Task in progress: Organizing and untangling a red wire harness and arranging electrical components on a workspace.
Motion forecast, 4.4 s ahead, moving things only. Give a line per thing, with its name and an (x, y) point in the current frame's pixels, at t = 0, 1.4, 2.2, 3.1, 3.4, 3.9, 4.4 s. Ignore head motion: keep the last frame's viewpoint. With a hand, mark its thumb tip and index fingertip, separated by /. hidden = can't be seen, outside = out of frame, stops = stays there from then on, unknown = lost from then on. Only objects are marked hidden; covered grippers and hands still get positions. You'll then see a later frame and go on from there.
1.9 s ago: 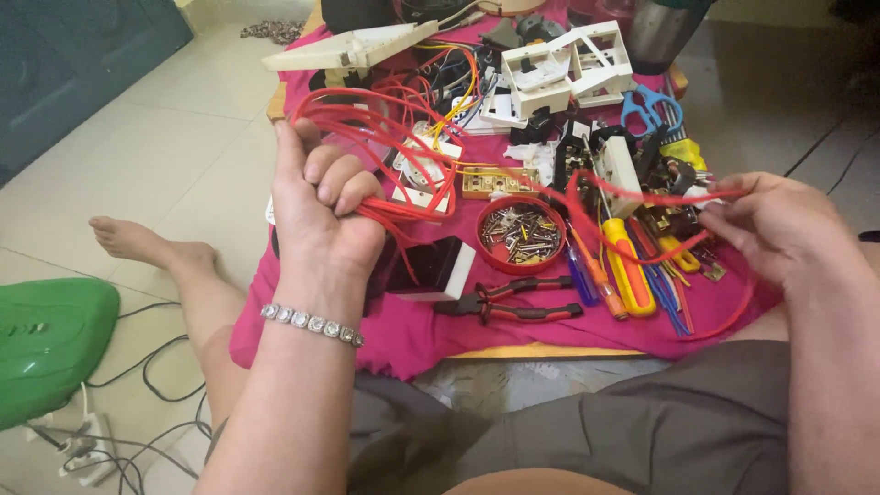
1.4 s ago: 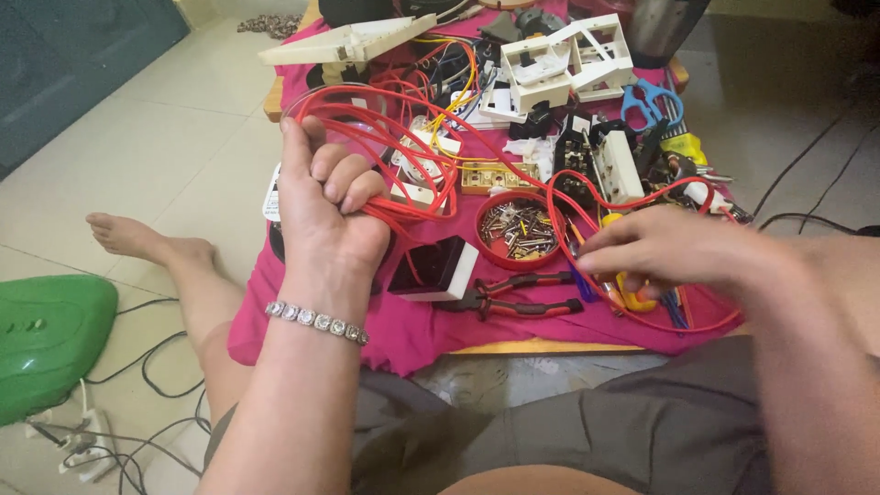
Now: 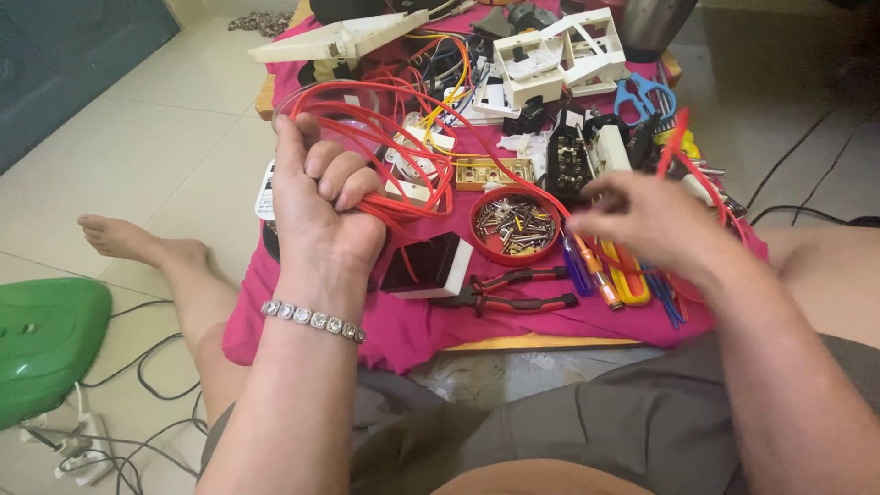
red extension cord with socket block and plug: (382, 151) (448, 174) (528, 135) (491, 159) (438, 156) (412, 159) (454, 179)
left hand: (275, 119)/(299, 121) (431, 93)/(470, 121) (534, 140)/(536, 182) (366, 56)/(411, 105) (311, 64)/(355, 106) (272, 77)/(317, 108) (354, 94)/(398, 129)
right hand: (570, 228)/(588, 197) (535, 214)/(530, 226) (625, 154)/(627, 111) (587, 188)/(619, 183) (617, 183)/(655, 191) (606, 271)/(602, 275) (698, 116)/(658, 143)

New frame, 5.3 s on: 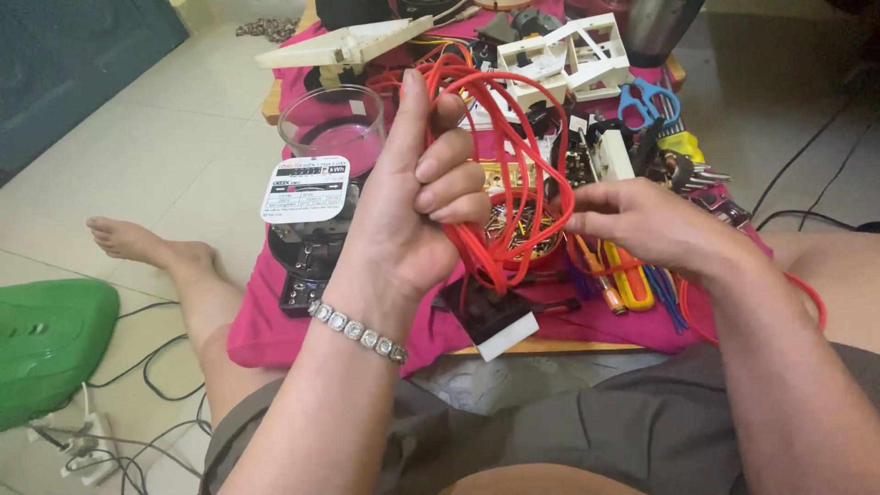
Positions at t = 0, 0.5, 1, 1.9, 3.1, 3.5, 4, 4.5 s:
red extension cord with socket block and plug: (502, 186) (565, 233) (517, 211) (445, 183) (483, 200) (506, 155) (504, 164) (485, 207)
left hand: (395, 79)/(444, 109) (506, 135)/(527, 186) (443, 100)/(495, 92) (422, 85)/(455, 73) (468, 141)/(464, 175) (359, 61)/(395, 84) (368, 67)/(409, 88) (446, 181)/(435, 190)
right hand: (574, 226)/(558, 219) (643, 150)/(637, 162) (605, 175)/(606, 172) (557, 251)/(547, 265) (669, 129)/(660, 147) (661, 108)/(512, 155) (563, 161)/(518, 151) (538, 163)/(534, 182)

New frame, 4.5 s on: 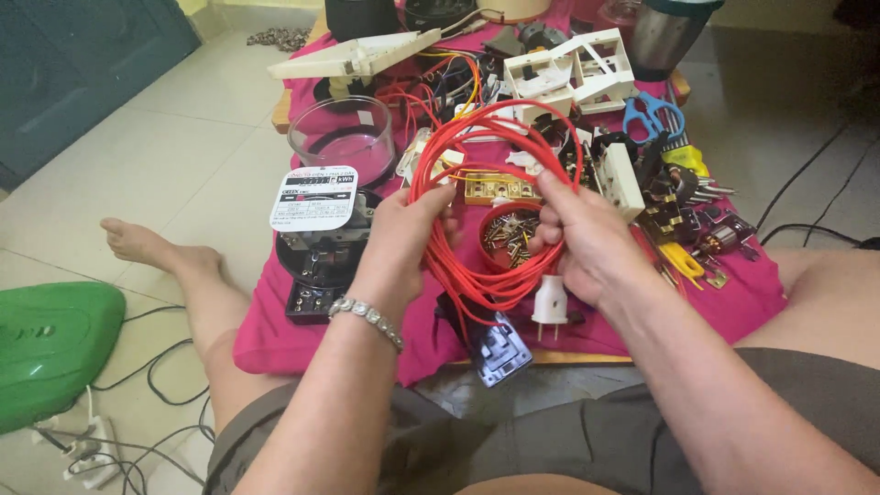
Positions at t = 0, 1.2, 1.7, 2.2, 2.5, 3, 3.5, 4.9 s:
red extension cord with socket block and plug: (492, 213) (534, 189) (515, 194) (519, 212) (521, 222) (507, 222) (507, 224) (512, 217)
left hand: (454, 187)/(442, 196) (523, 76)/(514, 109) (469, 140)/(453, 163) (472, 218)/(467, 205) (475, 228)/(474, 214) (462, 229)/(461, 198) (459, 205)/(450, 198) (457, 190)/(459, 196)
right hand: (545, 171)/(541, 190) (546, 210)/(489, 248) (560, 224)/(547, 189) (559, 219)/(557, 173) (565, 224)/(554, 179) (538, 228)/(536, 201) (543, 216)/(532, 194) (549, 188)/(530, 181)

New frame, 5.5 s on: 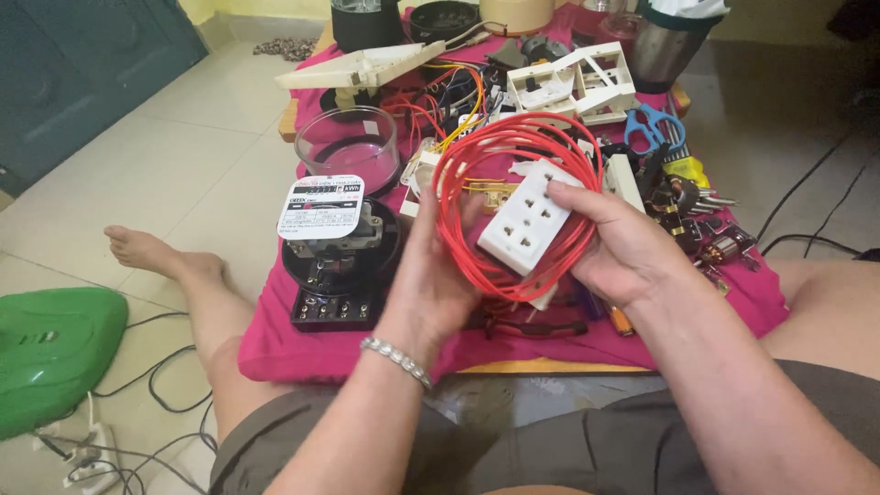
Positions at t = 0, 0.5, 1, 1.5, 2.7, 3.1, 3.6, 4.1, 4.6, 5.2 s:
red extension cord with socket block and plug: (520, 209) (532, 181) (476, 167) (352, 66) (340, 90) (332, 68) stops
thin yellow wires: (470, 115) (470, 115) (470, 115) (470, 115) (470, 115) (470, 115) (470, 115) (449, 103) (451, 98) (410, 58)
loose red wire: (413, 113) (413, 113) (413, 113) (413, 113) (413, 113) (413, 113) (413, 113) (413, 113) (420, 90) (428, 84)
left hand: (424, 185)/(466, 195) (508, 196)/(491, 198) (461, 171)/(444, 180) (338, 99)/(327, 115) (340, 110)/(268, 128) (313, 105)/(259, 128) (434, 118)/(429, 95) (453, 170)/(445, 156) (447, 140)/(441, 138) (449, 103)/(443, 88)
right hand: (556, 192)/(549, 180) (545, 169)/(558, 149) (564, 127)/(546, 170) (541, 136)/(525, 152) (520, 138)/(511, 148) (535, 146)/(525, 153) (555, 133)/(548, 141) (565, 140)/(558, 149) (561, 139)/(554, 146) (544, 142)/(536, 151)

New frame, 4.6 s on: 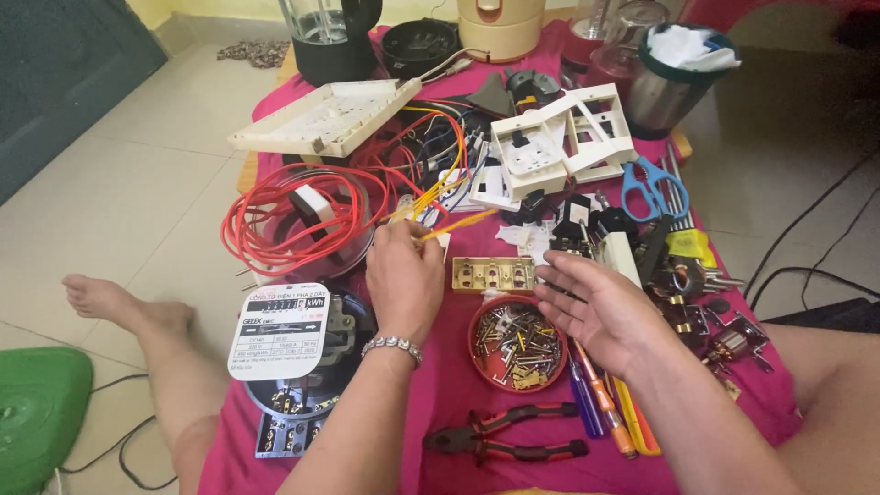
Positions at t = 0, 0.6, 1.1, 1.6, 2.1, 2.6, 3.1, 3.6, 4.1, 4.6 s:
thin yellow wires: (433, 195) (383, 178) (430, 227) (402, 191) (399, 187) (399, 184) (405, 192) (412, 213) (442, 200) (542, 269)
loose red wire: (399, 172) (405, 188) (436, 226) (439, 217) (439, 216) (442, 213) (452, 196) (412, 183) stops
left hand: (431, 246)/(424, 241) (430, 236)/(423, 212) (479, 324)/(489, 309) (421, 209)/(402, 217) (395, 190)/(392, 199) (376, 191)/(375, 190) (401, 208)/(400, 197) (399, 237)/(407, 225) (443, 218)/(432, 223) (522, 314)/(505, 320)
right hand: (557, 259)/(549, 253) (539, 265)/(529, 261) (493, 295)/(484, 287) (488, 296)/(490, 282) (493, 294)/(492, 280) (505, 294)/(503, 280) (526, 277)/(529, 262) (510, 274)/(509, 254) (505, 280)/(501, 264) (566, 221)/(530, 225)

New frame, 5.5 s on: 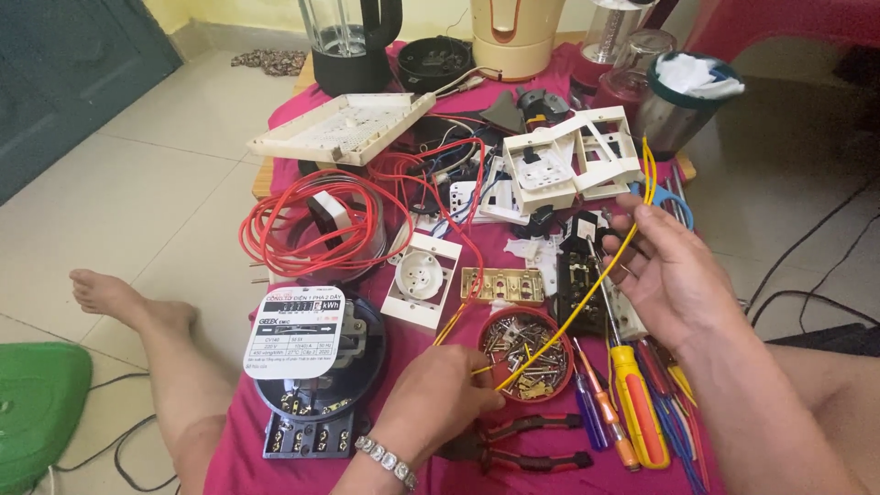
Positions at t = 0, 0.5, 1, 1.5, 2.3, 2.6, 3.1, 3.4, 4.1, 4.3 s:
thin yellow wires: (575, 313) (451, 235) (406, 230) (403, 242) (507, 305) (522, 350) (560, 252) (529, 319) (512, 321) (515, 331)
left hand: (490, 406)/(479, 402) (437, 199)/(450, 216) (391, 189)/(400, 205) (392, 204)/(403, 220) (379, 198)/(427, 177) (530, 242)/(491, 179) (504, 292)/(501, 299) (446, 397)/(432, 391) (501, 370)/(468, 377) (502, 376)/(503, 311)
right hand: (644, 211)/(622, 198) (583, 234)/(564, 237) (532, 286)/(522, 277) (516, 297)/(505, 287) (516, 251)/(496, 253) (509, 269)/(493, 275) (669, 221)/(656, 214) (636, 246)/(625, 244) (571, 262)/(564, 262) (549, 283)/(547, 288)

